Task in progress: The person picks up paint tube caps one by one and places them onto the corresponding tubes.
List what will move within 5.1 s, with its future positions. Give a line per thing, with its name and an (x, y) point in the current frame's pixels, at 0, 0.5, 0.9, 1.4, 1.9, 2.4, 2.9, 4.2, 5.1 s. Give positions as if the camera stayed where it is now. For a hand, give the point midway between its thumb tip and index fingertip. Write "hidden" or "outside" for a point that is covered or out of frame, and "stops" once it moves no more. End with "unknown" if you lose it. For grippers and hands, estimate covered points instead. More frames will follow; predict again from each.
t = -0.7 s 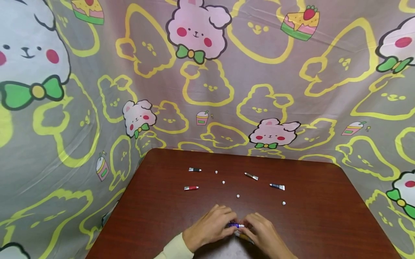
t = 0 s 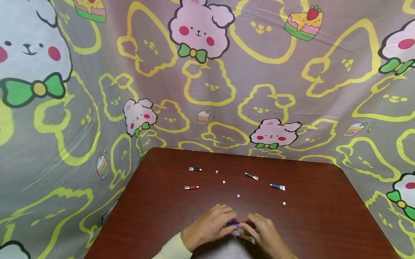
purple paint tube: (232, 224) (233, 221) (233, 220) (234, 220) (233, 221) (234, 221) (235, 222) (236, 223) (232, 215)
small white cap: (242, 224) (242, 223) (242, 221) (244, 221) (242, 222) (243, 223) (242, 223) (244, 224) (238, 216)
left hand: (238, 227) (238, 224) (240, 224) (240, 224) (240, 224) (239, 225) (240, 225) (241, 225) (235, 218)
right hand: (241, 227) (241, 224) (243, 224) (242, 223) (242, 226) (244, 226) (243, 226) (244, 227) (246, 220)

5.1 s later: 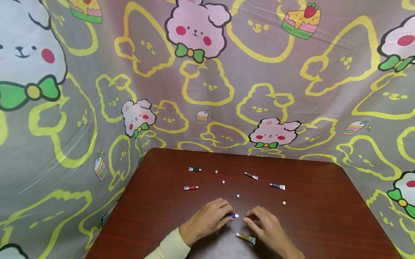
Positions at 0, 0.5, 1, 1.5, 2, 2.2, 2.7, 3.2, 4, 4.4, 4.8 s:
purple paint tube: (231, 215) (223, 208) (215, 202) (211, 201) (208, 201) (209, 201) hidden hidden (209, 200) stops
small white cap: (237, 216) (229, 209) (220, 203) (214, 203) stops
left hand: (234, 218) (225, 211) (216, 205) (210, 204) (207, 205) (208, 205) (210, 200) (214, 191) (220, 184) stops
right hand: (245, 220) (254, 208) (257, 196) (261, 190) (265, 183) (266, 182) (268, 179) (268, 179) (270, 182) (273, 186) (274, 186)

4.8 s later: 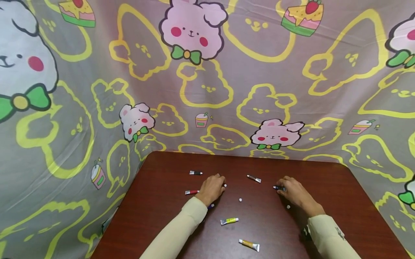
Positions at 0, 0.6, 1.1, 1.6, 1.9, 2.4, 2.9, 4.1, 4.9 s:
dark blue paint tube: (279, 188) (279, 188) (273, 190) (261, 194) (255, 198) (248, 203) (245, 205) (245, 208) (245, 210)
small white cap: (225, 186) (225, 185) (223, 187) (227, 193) (230, 196) (233, 201) (235, 205) (237, 207) (238, 209)
left hand: (223, 187) (224, 186) (224, 186) (227, 194) (230, 197) (233, 202) (235, 207) (238, 208) (239, 210)
right hand: (277, 189) (277, 189) (271, 191) (258, 195) (252, 199) (246, 203) (241, 206) (240, 209) (241, 211)

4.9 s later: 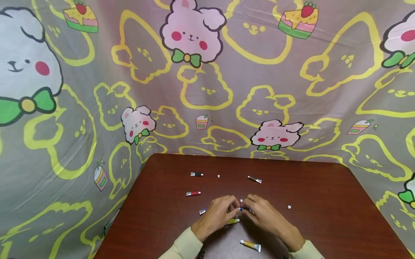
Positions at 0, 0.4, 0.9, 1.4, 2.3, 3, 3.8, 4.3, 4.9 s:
dark blue paint tube: (245, 209) (245, 209) (246, 210) (245, 210) (245, 208) (246, 209) (255, 215) (257, 218) (260, 219)
small white cap: (239, 209) (239, 209) (239, 209) (239, 209) (241, 208) (241, 208) (249, 214) (251, 218) (252, 218)
left hand: (240, 210) (239, 209) (239, 209) (239, 210) (240, 209) (240, 209) (229, 203) (217, 197) (204, 191)
right hand: (242, 211) (241, 210) (241, 211) (241, 211) (242, 209) (244, 210) (254, 217) stops

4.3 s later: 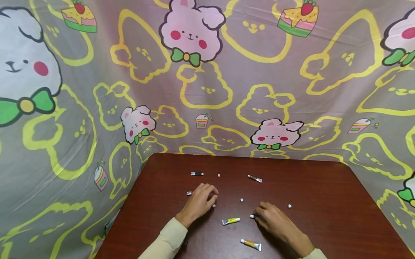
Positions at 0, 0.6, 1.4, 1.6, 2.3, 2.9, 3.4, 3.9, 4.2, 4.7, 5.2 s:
red paint tube: (190, 193) (192, 192) (195, 191) (195, 191) (196, 192) (201, 192) (212, 193) (219, 196) (224, 198) (229, 203) (237, 206)
small white cap: (290, 206) (290, 206) (290, 206) hidden hidden hidden (273, 200) (263, 201) (258, 201) (253, 202) (248, 205)
left hand: (217, 196) (204, 190) (197, 190) (197, 191) (197, 193) (203, 193) (213, 195) (221, 198) (226, 200) (231, 203) (239, 207)
right hand: (255, 218) (256, 219) (281, 203) (283, 203) (289, 206) (282, 204) (273, 201) (262, 202) (257, 203) (252, 203) (247, 207)

